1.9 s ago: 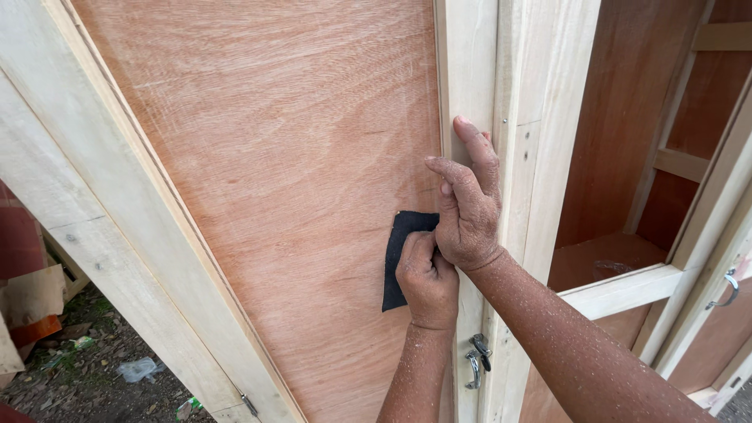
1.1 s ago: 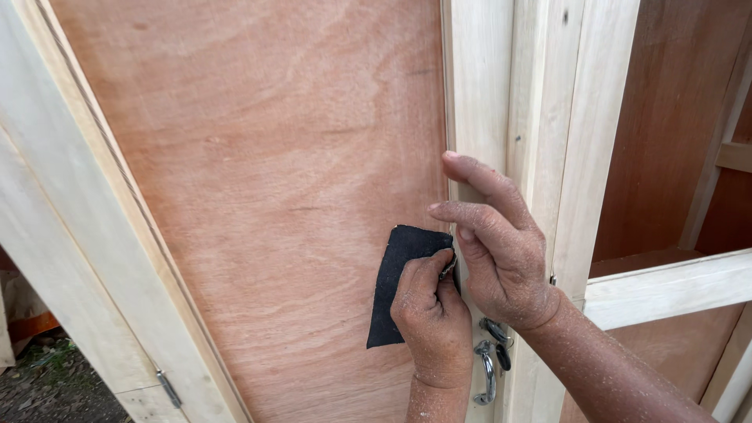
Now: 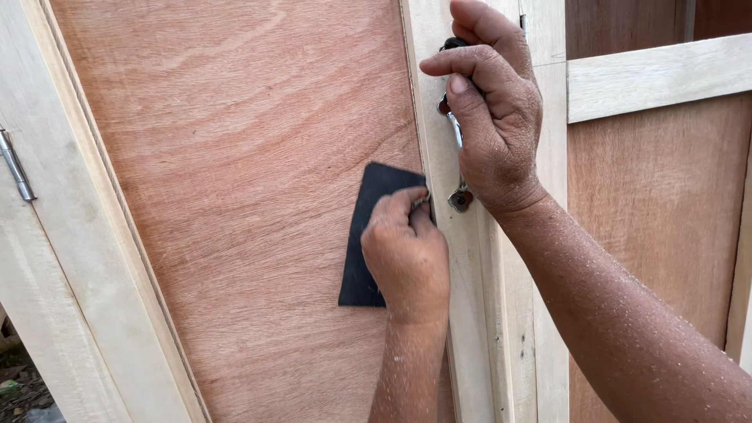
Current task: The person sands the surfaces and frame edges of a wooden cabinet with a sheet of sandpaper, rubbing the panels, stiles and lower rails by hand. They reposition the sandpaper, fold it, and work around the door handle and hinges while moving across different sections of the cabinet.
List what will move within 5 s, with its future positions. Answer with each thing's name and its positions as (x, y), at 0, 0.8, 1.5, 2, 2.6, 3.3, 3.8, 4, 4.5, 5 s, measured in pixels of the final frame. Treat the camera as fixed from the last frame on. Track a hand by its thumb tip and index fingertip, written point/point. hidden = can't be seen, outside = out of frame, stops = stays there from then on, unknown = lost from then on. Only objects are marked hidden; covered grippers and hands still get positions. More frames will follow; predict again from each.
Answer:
black sandpaper sheet: (381, 233) (384, 237) (372, 183) (401, 345) (395, 301) (383, 244) (383, 255) (388, 274) (364, 171) (366, 167)
left hand: (418, 210)/(422, 195) (418, 215)/(422, 201) (405, 147)/(412, 132) (431, 324)/(435, 306) (423, 276)/(433, 262) (417, 221)/(421, 204) (415, 228)/(422, 214) (421, 249)/(427, 232) (397, 137)/(405, 127) (399, 134)/(405, 121)
right hand: (459, 76)/(429, 79) (452, 78)/(425, 81) (456, 78)/(430, 82) (456, 84)/(429, 83) (466, 144)/(469, 100) (480, 174)/(462, 162) (483, 178)/(463, 167) stops

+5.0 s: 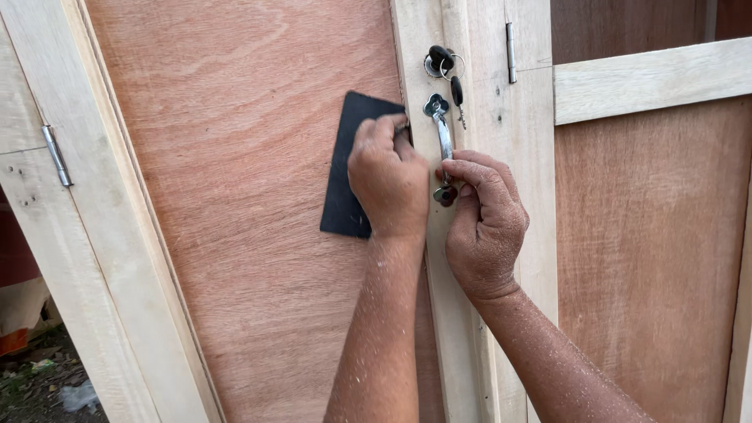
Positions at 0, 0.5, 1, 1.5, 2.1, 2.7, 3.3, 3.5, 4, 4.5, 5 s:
black sandpaper sheet: (363, 165) (395, 336) (374, 245) (379, 271) (381, 283) (376, 263) (368, 216) (374, 266) (370, 237) (361, 193) (370, 237)
left hand: (394, 134)/(401, 121) (421, 320)/(425, 303) (402, 221)/(405, 209) (410, 248)/(413, 235) (406, 264)/(411, 247) (401, 241)/(406, 224) (394, 190)/(397, 178) (403, 235)/(407, 222) (398, 206)/(402, 191) (387, 159)/(394, 145) (399, 216)/(404, 196)
right hand: (469, 177)/(447, 165) (469, 178)/(445, 168) (466, 178)/(443, 168) (457, 187)/(436, 174) (456, 191)/(457, 151) (469, 186)/(470, 149) (456, 186)/(469, 149) (459, 185)/(469, 148) (455, 184)/(443, 155) (454, 188)/(441, 163) (454, 187)/(443, 163)

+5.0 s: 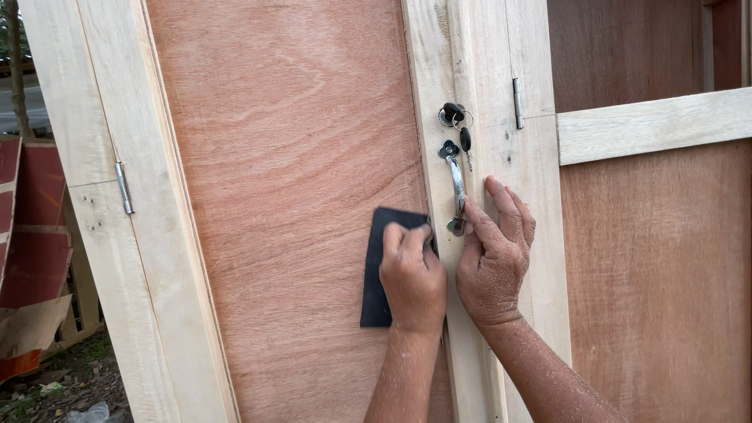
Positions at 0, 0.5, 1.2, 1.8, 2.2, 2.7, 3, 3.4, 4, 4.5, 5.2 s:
black sandpaper sheet: (395, 267) (392, 286) (396, 281) (375, 142) (374, 151) (378, 165) (398, 284) (409, 374) (412, 399) outside (412, 398)
left hand: (421, 248)/(426, 230) (423, 262)/(428, 249) (422, 258)/(428, 238) (400, 113)/(408, 105) (402, 111)/(407, 102) (410, 134)/(414, 123) (425, 271)/(428, 247) (434, 350)/(439, 330) (439, 379)/(443, 362) (441, 416)/(444, 400) (429, 383)/(433, 373)

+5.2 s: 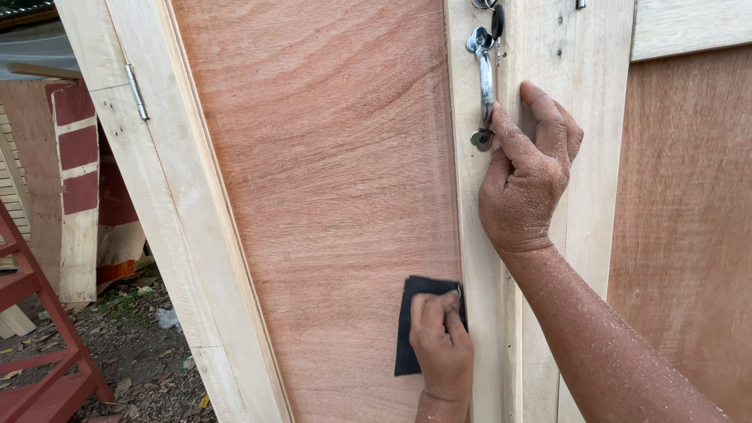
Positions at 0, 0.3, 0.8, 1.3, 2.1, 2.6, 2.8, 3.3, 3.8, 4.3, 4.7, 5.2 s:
black sandpaper sheet: (428, 324) (435, 303) (434, 304) (448, 300) (442, 314) (447, 333) (445, 364) (440, 333) (442, 293) (425, 275) (526, 246) (514, 340)
left hand: (447, 312)/(451, 303) (465, 294)/(473, 280) (469, 298)/(475, 288) (483, 289)/(491, 271) (475, 326)/(486, 314) (490, 338)/(495, 329) (486, 376)/(495, 366) (472, 329)/(477, 322) (435, 271)/(434, 265) (348, 252)/(350, 246) (427, 255)/(425, 239) (449, 278)/(461, 258)
right hand: (501, 132)/(488, 109) (501, 134)/(488, 109) (501, 142)/(485, 123) (522, 161)/(506, 125) (501, 189)/(509, 146) (505, 188)/(509, 152) (507, 189)/(507, 154) (507, 189)/(509, 157) (475, 244)/(480, 210) (526, 299)/(439, 266) (566, 281)/(545, 242) (507, 379)/(503, 336)

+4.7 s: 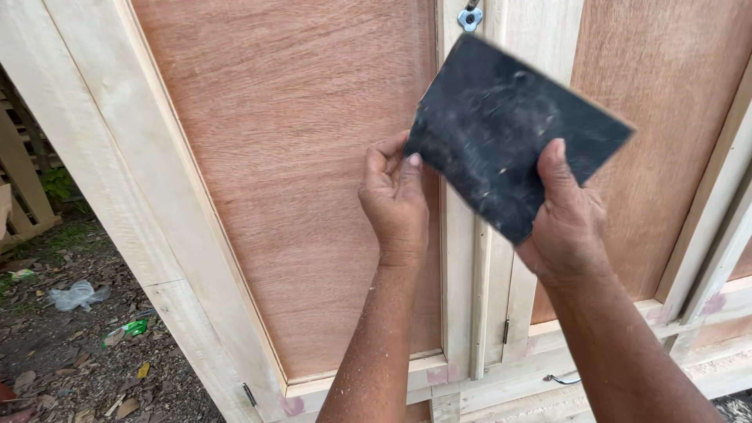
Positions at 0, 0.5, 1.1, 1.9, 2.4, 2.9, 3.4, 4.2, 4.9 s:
black sandpaper sheet: (511, 132) (477, 236) (477, 250) (492, 244) (489, 323) (486, 339) (475, 330) (472, 274) (462, 350)
left hand: (413, 156)/(410, 141) (432, 178)/(440, 159) (432, 171)/(421, 138) (449, 209)/(440, 177) (441, 215)/(440, 185) (425, 219)/(440, 189) (437, 223)/(439, 196) (421, 236)/(424, 203) (400, 233)/(406, 206)
right hand: (556, 149)/(525, 128) (471, 270)/(469, 233) (452, 279)/(450, 247) (461, 280)/(471, 240) (459, 344)/(464, 304) (458, 359)/(460, 320) (448, 352)/(439, 317) (443, 313)/(430, 285) (459, 365)/(422, 346)

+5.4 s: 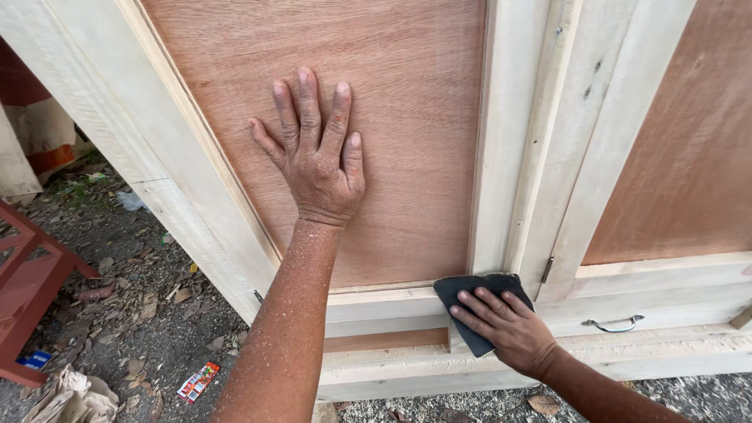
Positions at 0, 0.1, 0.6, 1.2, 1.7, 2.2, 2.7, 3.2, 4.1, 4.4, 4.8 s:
black sandpaper sheet: (482, 308) (440, 300) (411, 309) (341, 314) (361, 311) (368, 320) (407, 320) (444, 316) (328, 313) (366, 314) (340, 309)
left hand: (355, 124)/(347, 81) (357, 124)/(348, 83) (314, 144)/(320, 108) (327, 148)/(327, 106) (328, 148)/(325, 105) (332, 153)/(332, 110) (330, 149)/(318, 112) (331, 151)/(322, 107) (328, 148)/(320, 108) (330, 147)/(316, 112) (327, 147)/(311, 112)
right hand: (471, 328)/(440, 303) (443, 328)/(406, 306) (415, 334)/(373, 314) (346, 336)/(304, 321) (369, 333)/(326, 321) (372, 341)/(331, 327) (411, 341)/(371, 326) (449, 331)/(407, 323) (332, 338)/(297, 321) (366, 339)/(331, 322) (340, 334)/(307, 319)

